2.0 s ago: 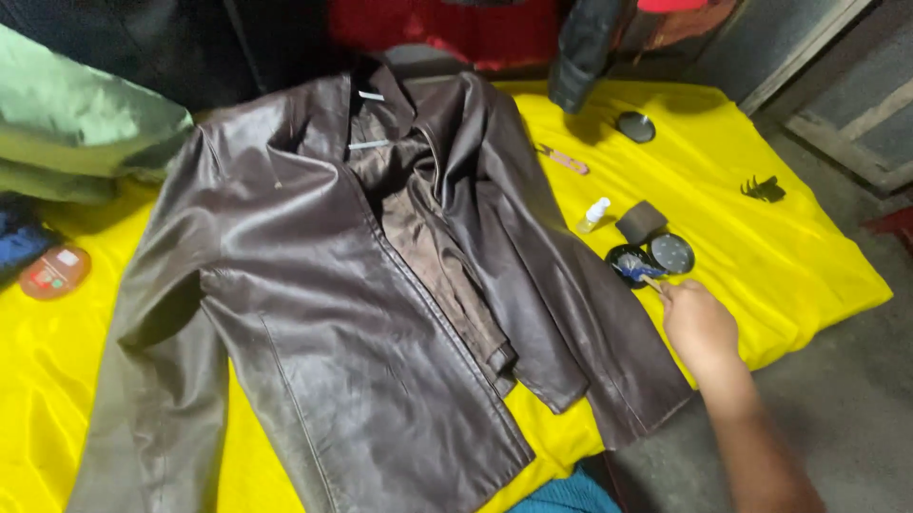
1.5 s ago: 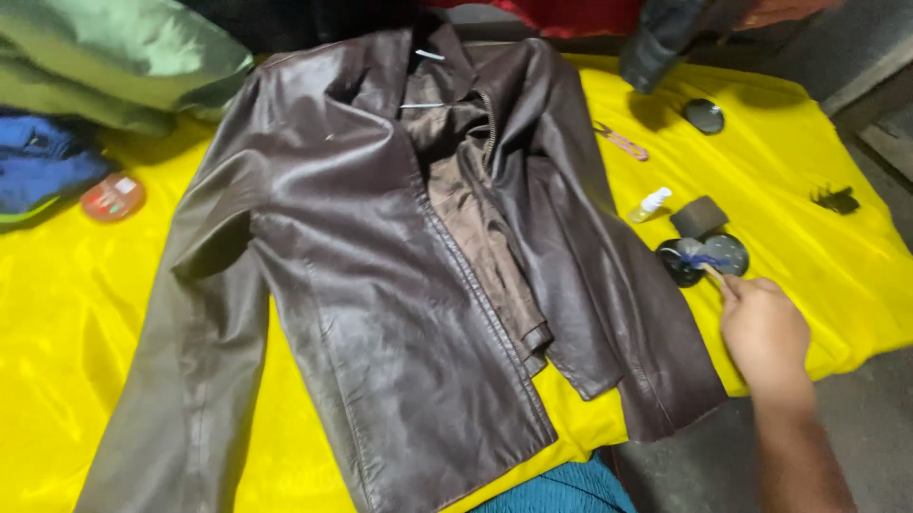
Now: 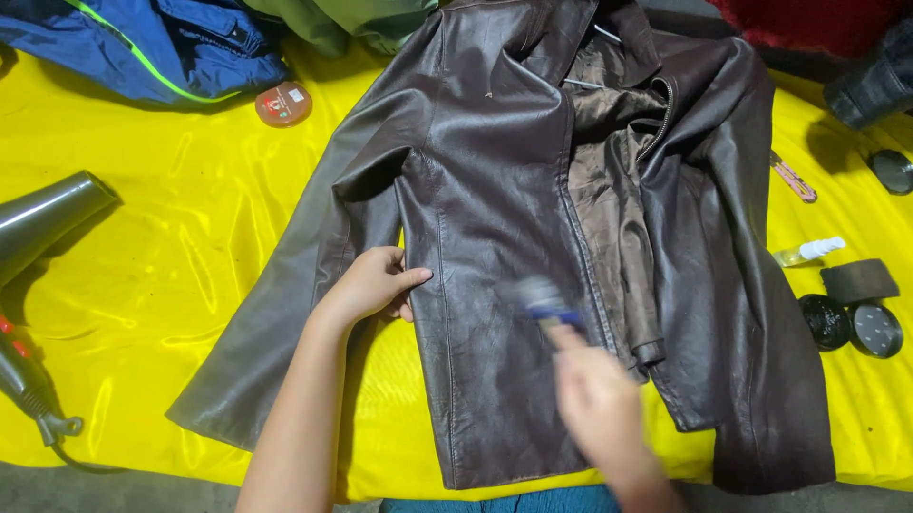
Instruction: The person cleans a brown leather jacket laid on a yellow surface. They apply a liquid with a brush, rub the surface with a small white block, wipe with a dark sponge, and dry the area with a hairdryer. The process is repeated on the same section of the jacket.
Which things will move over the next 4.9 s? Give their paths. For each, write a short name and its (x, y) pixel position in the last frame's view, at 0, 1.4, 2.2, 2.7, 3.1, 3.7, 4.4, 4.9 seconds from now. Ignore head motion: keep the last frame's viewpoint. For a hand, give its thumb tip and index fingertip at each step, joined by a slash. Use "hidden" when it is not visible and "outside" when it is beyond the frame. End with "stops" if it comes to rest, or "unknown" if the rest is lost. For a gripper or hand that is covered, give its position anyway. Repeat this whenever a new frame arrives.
wooden-handled brush with blue wrapped head: (553, 322) (622, 350) (572, 380) (479, 399) (493, 360) (521, 438) (558, 446) (545, 385)
right hand: (566, 360)/(556, 338) (640, 391)/(637, 358) (593, 422)/(587, 414) (512, 419)/(493, 396) (527, 395)/(505, 371) (558, 448)/(532, 432) (599, 444)/(575, 437) (585, 405)/(564, 383)

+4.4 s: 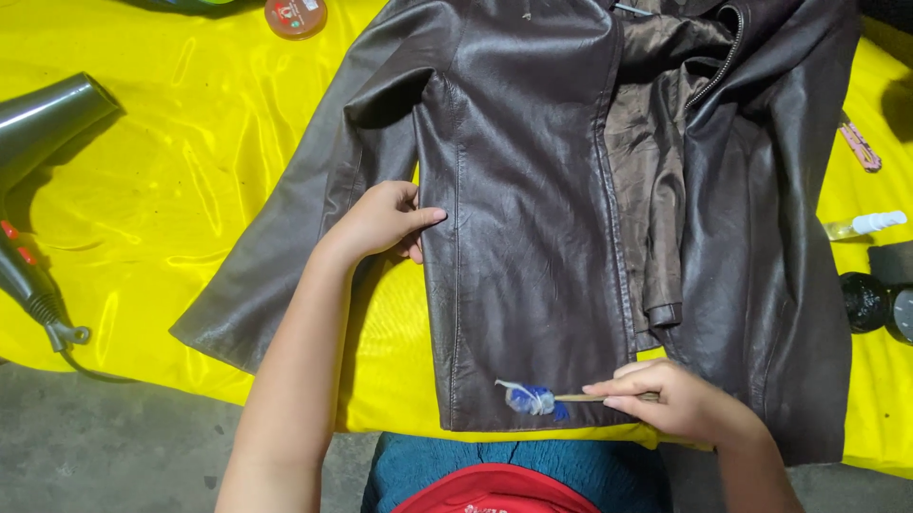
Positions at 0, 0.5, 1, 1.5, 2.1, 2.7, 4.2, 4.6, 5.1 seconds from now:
wooden-handled brush with blue wrapped head: (565, 399) (558, 339) (618, 324) (644, 434) (656, 402) (609, 356) (568, 349) (546, 328) (538, 372)
left hand: (446, 214)/(424, 219) (446, 213)/(429, 221) (447, 212)/(420, 217) (448, 211)/(433, 218) (447, 213)/(427, 219) (547, 347)/(565, 253) (573, 357)/(584, 326) (553, 303)/(549, 313) (554, 346)/(548, 358)
right hand: (608, 401)/(583, 392) (598, 362)/(578, 338) (662, 359)/(647, 333) (695, 450)/(666, 435) (699, 431)/(670, 405) (657, 387)/(635, 358) (581, 376)/(566, 384) (556, 352)/(558, 336) (539, 400)/(529, 429)

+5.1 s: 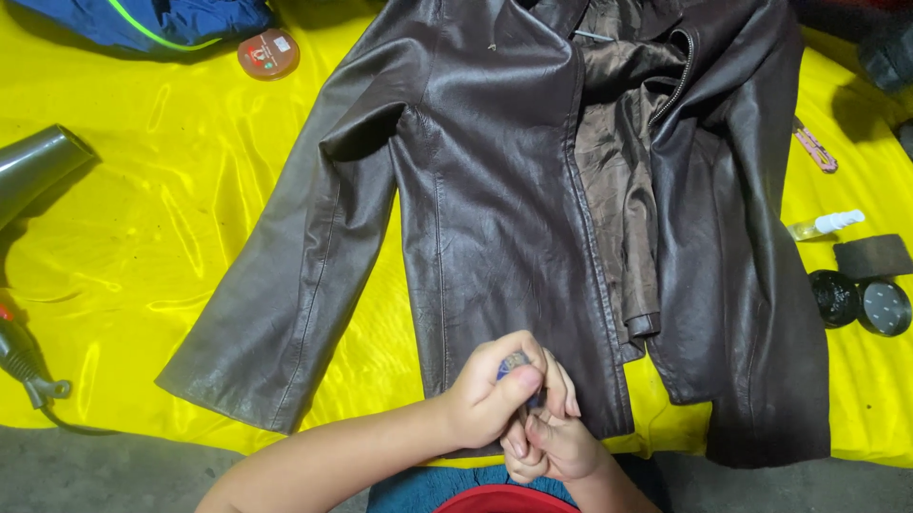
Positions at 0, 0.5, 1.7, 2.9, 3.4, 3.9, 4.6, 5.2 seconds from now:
wooden-handled brush with blue wrapped head: (525, 395) (524, 398) (614, 433) (489, 417) (557, 419) (614, 376) (553, 343) (474, 358)
left hand: (535, 371)/(531, 382) (529, 384)/(530, 388) (461, 239)/(414, 249) (434, 221)/(405, 242) (434, 218)/(400, 245) (436, 219)/(409, 248) (436, 221)/(409, 248) (437, 221)/(416, 244)
right hand: (529, 421)/(521, 452) (529, 414)/(516, 389) (612, 476)/(603, 493) (521, 466)/(529, 468) (574, 474)/(576, 481) (622, 429)/(617, 449) (572, 385)/(592, 404) (492, 390)/(514, 408)

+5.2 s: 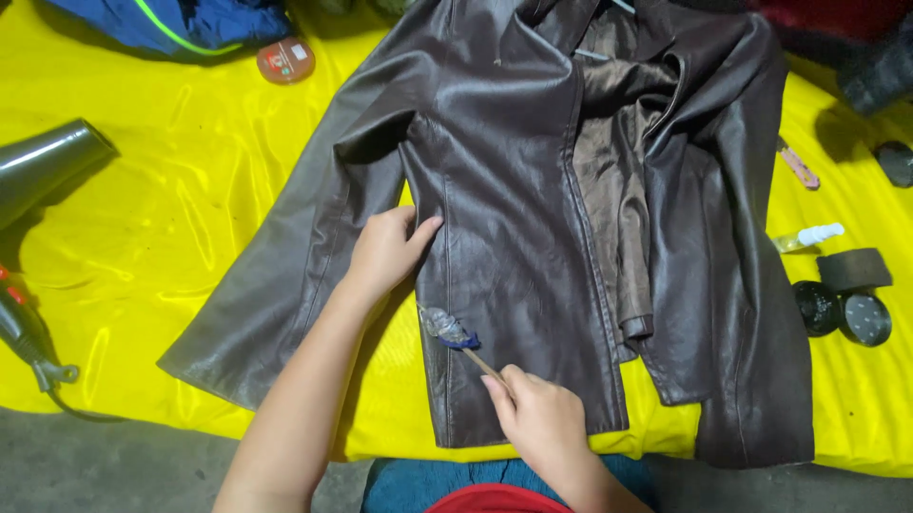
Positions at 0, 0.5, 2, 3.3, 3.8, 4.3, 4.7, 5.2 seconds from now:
wooden-handled brush with blue wrapped head: (471, 353) (582, 352) (557, 334) (838, 343) stops
small spray bottle with white cap: (807, 238) (807, 238) (807, 238) (807, 238) (807, 238) (797, 236) (792, 231) (471, 304)
left hand: (439, 219)/(418, 241) (440, 219)/(414, 244) (441, 221)/(409, 245) (424, 219)/(396, 247) (430, 221)/(395, 248) (432, 219)/(416, 225) (438, 223)/(422, 232) (436, 218)/(426, 236)
right hand: (487, 384)/(509, 402) (587, 392)/(595, 419) (572, 367)/(580, 390) (844, 371)/(865, 363) (881, 288)/(910, 283) (791, 235)/(814, 234) (760, 228)/(793, 213) (451, 335)/(446, 298)

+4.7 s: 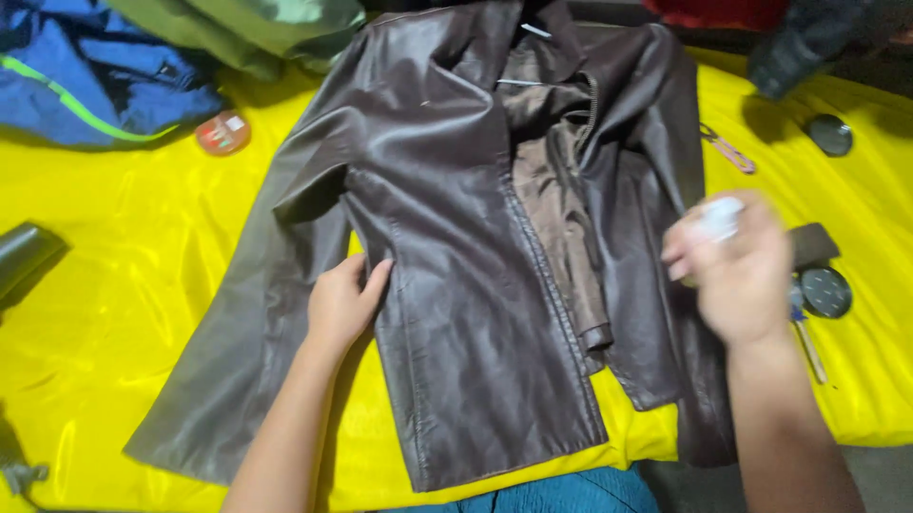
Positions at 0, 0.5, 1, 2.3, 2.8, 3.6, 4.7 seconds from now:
small spray bottle with white cap: (710, 228) (422, 343) (391, 314) (500, 274) (552, 272) (551, 348) (594, 443)
left hand: (386, 265)/(374, 275) (382, 261)/(376, 280) (380, 262)/(374, 281) (380, 261)/(376, 273) (380, 263)/(376, 272) (381, 262)/(377, 270) (389, 262)/(357, 288)
right hand: (682, 229)/(709, 210) (402, 379)/(397, 341) (358, 342)/(389, 308) (463, 279)/(495, 264) (522, 271)/(548, 267) (518, 379)/(547, 340) (562, 447)/(594, 445)

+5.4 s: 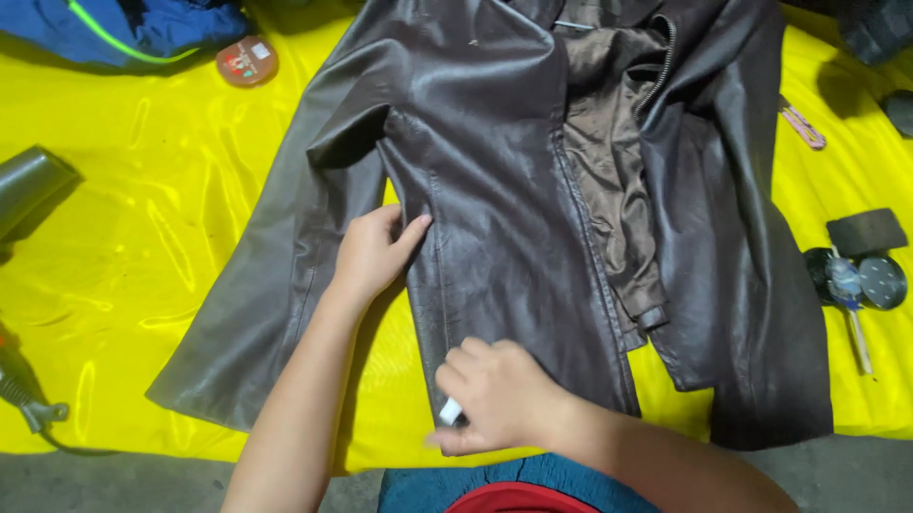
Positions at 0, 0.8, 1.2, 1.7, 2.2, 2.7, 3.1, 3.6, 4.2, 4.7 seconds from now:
small spray bottle with white cap: (459, 403) (453, 271) (486, 346) (489, 341) (516, 301) (463, 275) (476, 252) (540, 260) (580, 271) (571, 353)
left hand: (427, 218)/(397, 244) (417, 219)/(411, 230) (419, 218)/(412, 230) (421, 218)/(414, 227) (420, 218)/(414, 229) (416, 219)/(410, 231) (416, 218)/(410, 231) (420, 217)/(411, 232) (420, 217)/(413, 226) (426, 217)/(410, 240)
right hand: (429, 439)/(458, 386) (417, 288)/(453, 262) (455, 360)/(483, 337) (456, 353)/(485, 335) (478, 314)/(515, 293) (423, 289)/(461, 263) (441, 256)/(473, 244) (505, 264)/(537, 252) (544, 277)/(576, 265) (528, 374)/(574, 346)

